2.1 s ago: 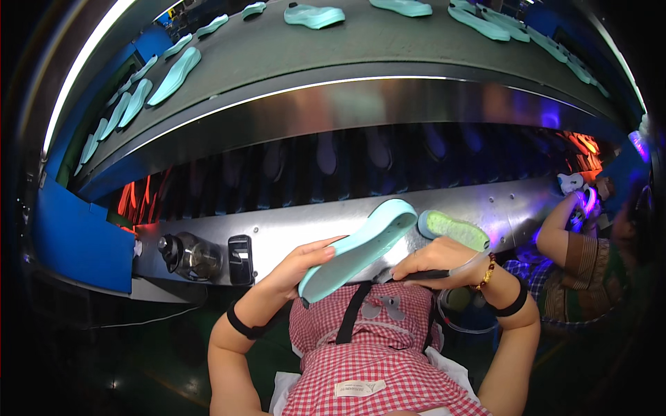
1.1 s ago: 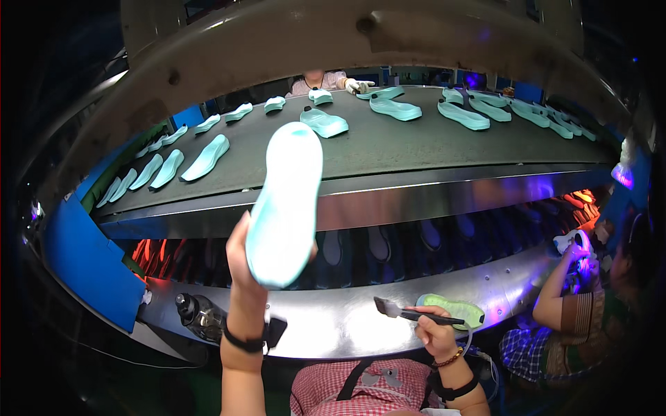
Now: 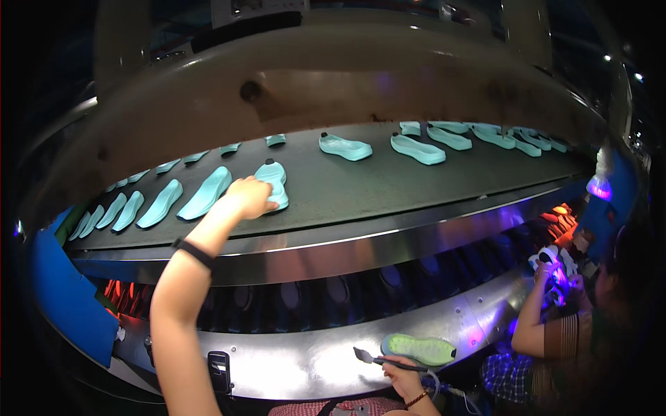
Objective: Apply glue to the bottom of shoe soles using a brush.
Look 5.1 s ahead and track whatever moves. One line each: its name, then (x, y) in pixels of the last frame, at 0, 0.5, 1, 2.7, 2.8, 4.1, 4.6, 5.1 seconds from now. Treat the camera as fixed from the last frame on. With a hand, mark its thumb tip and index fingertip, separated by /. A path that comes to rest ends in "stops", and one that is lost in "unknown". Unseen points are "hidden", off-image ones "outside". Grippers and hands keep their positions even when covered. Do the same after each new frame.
mint shoe sole: (272, 185) (255, 308) (326, 374) (265, 356) (265, 354) (329, 379) (304, 371) (301, 370)
black-handled glue brush: (389, 362) (392, 354) (350, 348) (359, 382) (352, 378) (362, 389) (375, 401) (358, 413)
left hand: (275, 206)/(264, 199) (234, 338)/(266, 322) (290, 358)/(333, 354) (218, 355)/(264, 330) (220, 353)/(266, 328) (302, 372)/(328, 374) (268, 357)/(296, 352) (260, 355)/(306, 345)
right hand: (384, 366)/(383, 359) (387, 358)/(385, 348) (345, 352)/(343, 345) (344, 393)/(338, 383) (344, 386)/(339, 376) (364, 402)/(351, 397) (366, 409)/(356, 399) (349, 415)/(342, 408)

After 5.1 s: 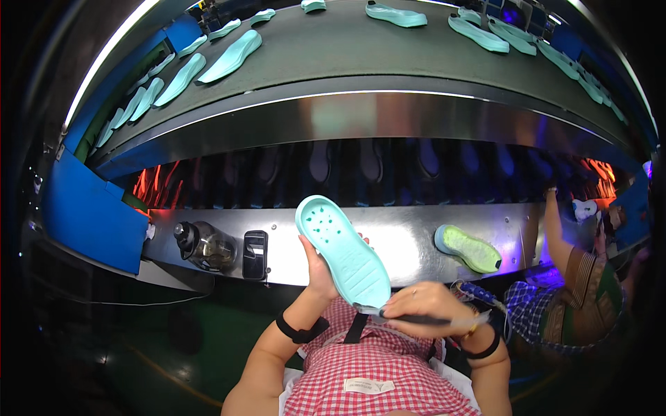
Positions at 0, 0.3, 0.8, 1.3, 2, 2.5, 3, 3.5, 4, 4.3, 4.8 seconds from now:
mint shoe sole: (344, 255) (340, 240) (333, 226) (356, 203) (407, 233) (398, 264) (391, 244) (370, 188) (282, 46) stops
mint shoe sole: (396, 16) (396, 16) (396, 16) (396, 16) (396, 16) (396, 16) (396, 16) (396, 16) (396, 16) (416, 9) (459, 46)
mint shoe sole: (479, 34) (479, 34) (479, 34) (479, 34) (479, 34) (479, 34) (479, 34) (479, 34) (479, 34) (479, 34) (545, 32)
black-handled glue brush: (406, 317) (398, 310) (411, 273) (402, 276) (418, 287) (440, 291) (430, 249) (449, 275) (454, 243) (442, 246) (440, 242)
left hand: (299, 236)/(353, 224) (290, 224)/(357, 207) (275, 220)/(339, 196) (315, 230)/(359, 209) (352, 228)/(385, 226) (379, 258)/(390, 257) (364, 242)/(389, 243) (335, 200)/(366, 184) (366, 19)/(353, 29) (400, 34)/(392, 8) (467, 53)/(458, 38)
right hand: (395, 319)/(390, 308) (385, 306)/(382, 296) (411, 281)/(404, 270) (393, 285)/(388, 272) (410, 306)/(398, 296) (435, 298)/(418, 299) (425, 255)/(419, 246) (448, 282)/(443, 269) (452, 248)/(450, 239) (443, 248)/(439, 241) (442, 243)/(437, 238)

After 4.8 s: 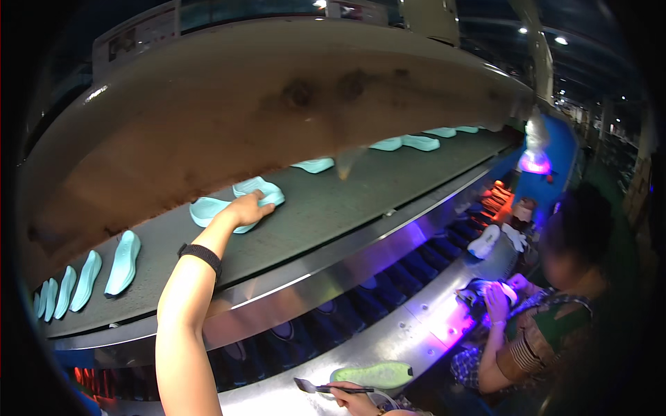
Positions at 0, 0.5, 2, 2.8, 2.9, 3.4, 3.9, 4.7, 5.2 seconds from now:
mint shoe sole: (260, 191) (189, 293) outside outside outside outside (234, 415) outside outside
black-handled glue brush: (333, 389) (327, 393) outside outside outside outside outside outside outside
left hand: (268, 208)/(260, 192) (184, 306)/(171, 297) outside/(244, 405) outside/(222, 409) outside/(213, 410) outside/(201, 408) outside/(251, 412) outside outside/(246, 410)
right hand: (335, 390)/(329, 386) (323, 399)/(319, 388) outside outside outside outside outside outside outside

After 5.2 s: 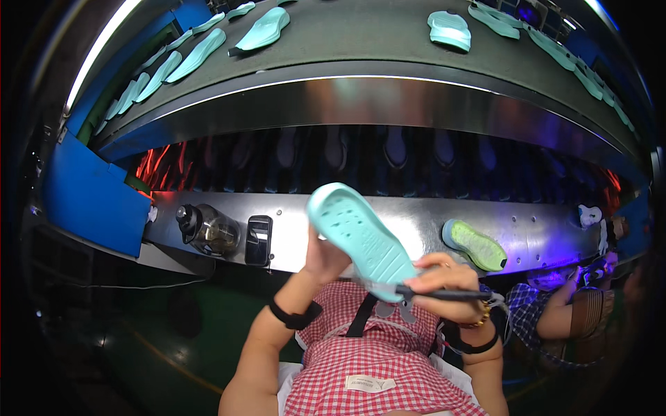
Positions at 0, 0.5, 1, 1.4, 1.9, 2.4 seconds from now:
mint shoe sole: (364, 241) (350, 240) (342, 238) (329, 220) (356, 199) (368, 195)
black-handled glue brush: (427, 293) (392, 303) (413, 277) (408, 290) (400, 288) (408, 280)
left hand: (308, 218)/(358, 218) (311, 224)/(360, 216) (289, 220)/(352, 206) (273, 216)/(338, 196) (321, 224)/(361, 204) (321, 216)/(361, 199)
right hand: (412, 301)/(408, 287) (387, 299)/(385, 292) (395, 297)/(391, 284) (403, 296)/(398, 284) (391, 291)/(386, 277) (397, 292)/(390, 279)

